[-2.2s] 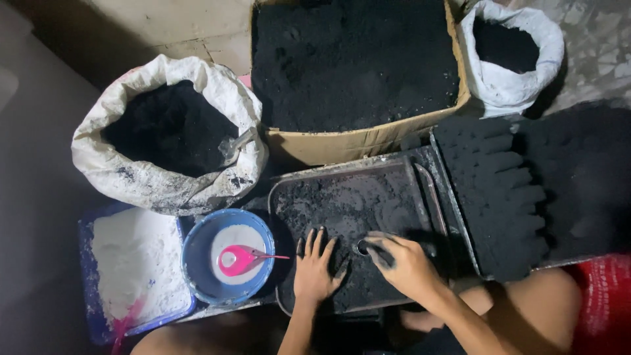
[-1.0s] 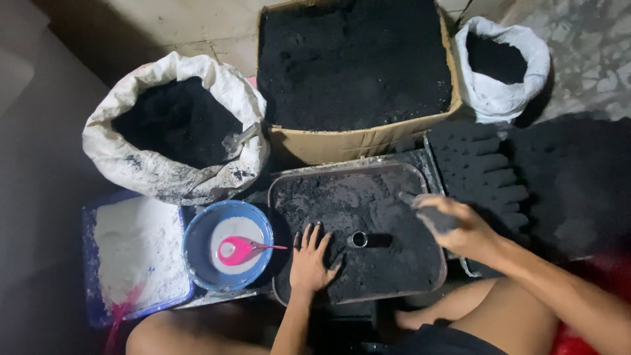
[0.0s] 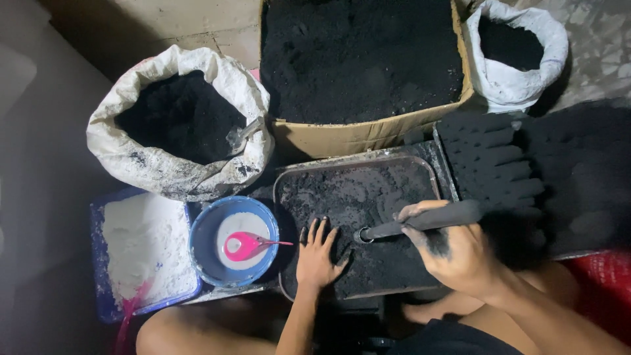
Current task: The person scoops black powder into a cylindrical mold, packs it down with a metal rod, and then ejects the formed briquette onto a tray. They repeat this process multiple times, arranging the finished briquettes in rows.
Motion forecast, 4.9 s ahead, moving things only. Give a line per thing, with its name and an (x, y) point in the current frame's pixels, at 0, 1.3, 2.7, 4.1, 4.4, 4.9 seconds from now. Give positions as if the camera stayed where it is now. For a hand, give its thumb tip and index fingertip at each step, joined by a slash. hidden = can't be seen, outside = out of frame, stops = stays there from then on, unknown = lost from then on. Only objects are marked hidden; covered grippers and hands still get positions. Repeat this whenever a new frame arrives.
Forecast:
left hand: (349, 256)/(337, 228) (378, 232)/(369, 238) (376, 231)/(367, 240) (380, 232)/(376, 238) stops
right hand: (405, 233)/(412, 215) (433, 205)/(411, 238) (427, 201)/(408, 228) (414, 205)/(429, 232) (435, 191)/(415, 222) (429, 194)/(420, 225)

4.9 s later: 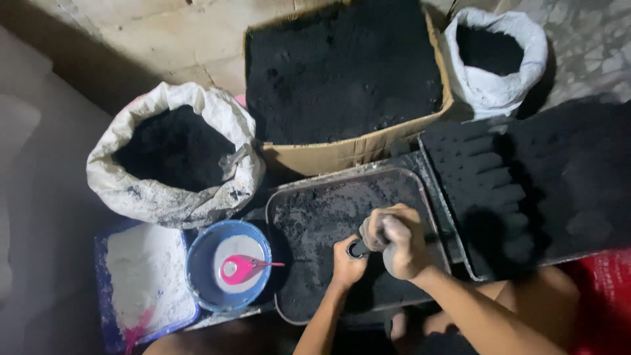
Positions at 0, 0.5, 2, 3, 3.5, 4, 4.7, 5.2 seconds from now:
long metal tamping rod: (380, 237) (372, 241) (375, 232) (373, 235) (372, 230) (375, 255) (380, 239) (374, 253)
right hand: (381, 218)/(381, 247) (369, 225)/(375, 258) (384, 216)/(365, 236) (367, 229)/(386, 250) (375, 212)/(357, 241) (371, 252)/(381, 274) (392, 221)/(371, 241) (367, 254)/(379, 273)

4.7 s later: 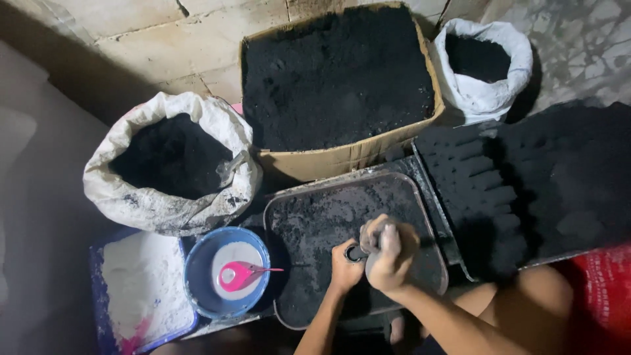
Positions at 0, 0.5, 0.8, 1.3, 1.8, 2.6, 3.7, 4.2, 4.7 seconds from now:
long metal tamping rod: (378, 243) (372, 255) (376, 234) (380, 247) (363, 233) (367, 251) (455, 239) (436, 231) (446, 263)
left hand: (365, 250)/(355, 261) (369, 250)/(353, 262) (362, 254)/(357, 262) (368, 250)/(364, 261) (369, 255)/(365, 256) (374, 253)/(371, 234) (368, 247)/(353, 262) (366, 247)/(362, 259) (367, 248)/(354, 263)
right hand: (388, 225)/(369, 245) (365, 257)/(377, 276) (373, 223)/(370, 249) (378, 229)/(383, 258) (365, 230)/(351, 226) (362, 248)/(369, 270) (501, 215)/(485, 245) (448, 212)/(451, 226) (494, 289)/(493, 296)

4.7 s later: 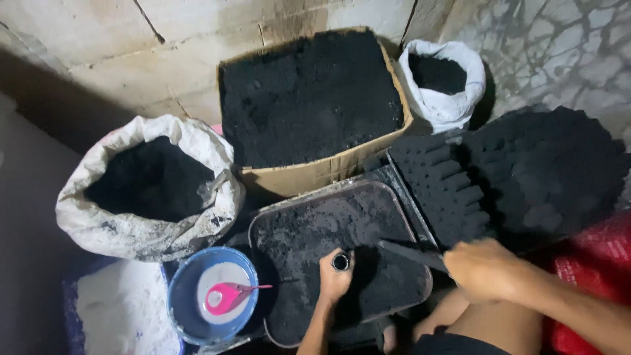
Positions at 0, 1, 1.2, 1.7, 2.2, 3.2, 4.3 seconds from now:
cylindrical metal mold: (341, 262) (341, 260) (342, 261) (342, 261) (342, 261) (342, 264) (317, 251)
long metal tamping rod: (426, 258) (393, 217) (394, 215) (402, 225) (402, 225) (393, 213) (429, 253)
left hand: (353, 253)/(341, 269) (351, 254)/(350, 264) (351, 253)/(351, 265) (352, 254)/(350, 264) (352, 253)/(349, 264) (355, 269)/(345, 261) (326, 257)/(316, 241)
right hand: (470, 277)/(470, 284) (409, 263)/(419, 251) (410, 260)/(410, 249) (374, 254)/(386, 235) (366, 275)/(364, 255) (395, 232)/(402, 217) (438, 262)/(411, 246)

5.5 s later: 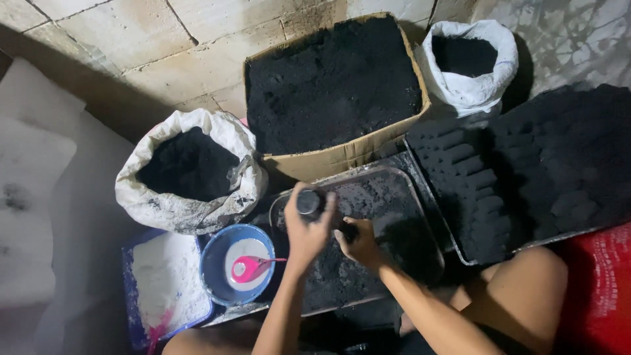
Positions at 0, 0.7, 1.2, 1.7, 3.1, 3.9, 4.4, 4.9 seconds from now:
cylindrical metal mold: (311, 204) (357, 205) (379, 209) (376, 208) (372, 207) (369, 206) (367, 208) (367, 214)
long metal tamping rod: (341, 227) (377, 219) hidden hidden hidden hidden hidden hidden
black cylindrical briquette: hidden (357, 202) (383, 203) (380, 200) (376, 199) (372, 198) stops
left hand: (333, 195)/(325, 196) (381, 205)/(369, 203) (401, 204)/(393, 206) (389, 197)/(396, 198) (382, 205)/(389, 199) (382, 201)/(387, 194) (379, 200)/(386, 187) (383, 214)/(382, 186)
right hand: (334, 229)/(345, 239) (396, 237)/(402, 216) (375, 224)/(381, 187) (379, 215)/(380, 189) (376, 216)/(368, 191) (365, 210)/(360, 182) (358, 211)/(364, 169) (357, 206)/(365, 192)

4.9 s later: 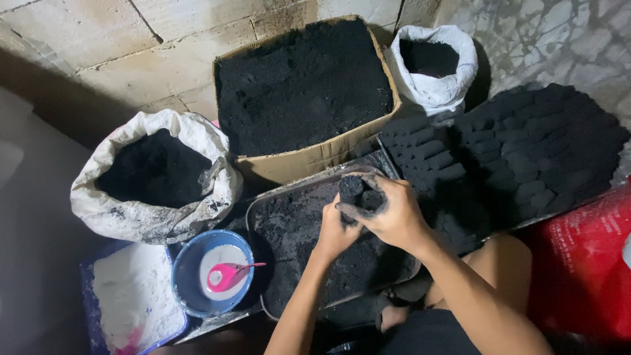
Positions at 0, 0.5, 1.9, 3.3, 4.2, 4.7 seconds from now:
cylindrical metal mold: (348, 211) (347, 210) (318, 210) (322, 213) (327, 214) (328, 215)
long metal tamping rod: hidden hidden (334, 225) (338, 224) (352, 236) (359, 237)
black cylindrical briquette: (352, 188) (364, 178) (360, 224) (343, 220) hidden hidden
left hand: (363, 210)/(361, 183) (359, 207)/(352, 191) (319, 203)/(326, 204) (325, 206)/(331, 206) (329, 207)/(336, 206) (331, 210)/(337, 208)
right hand: (339, 201)/(347, 188) (347, 192)/(361, 184) (367, 228)/(368, 218) (342, 223)/(344, 217) (368, 238)/(373, 224) (395, 241)/(398, 226)

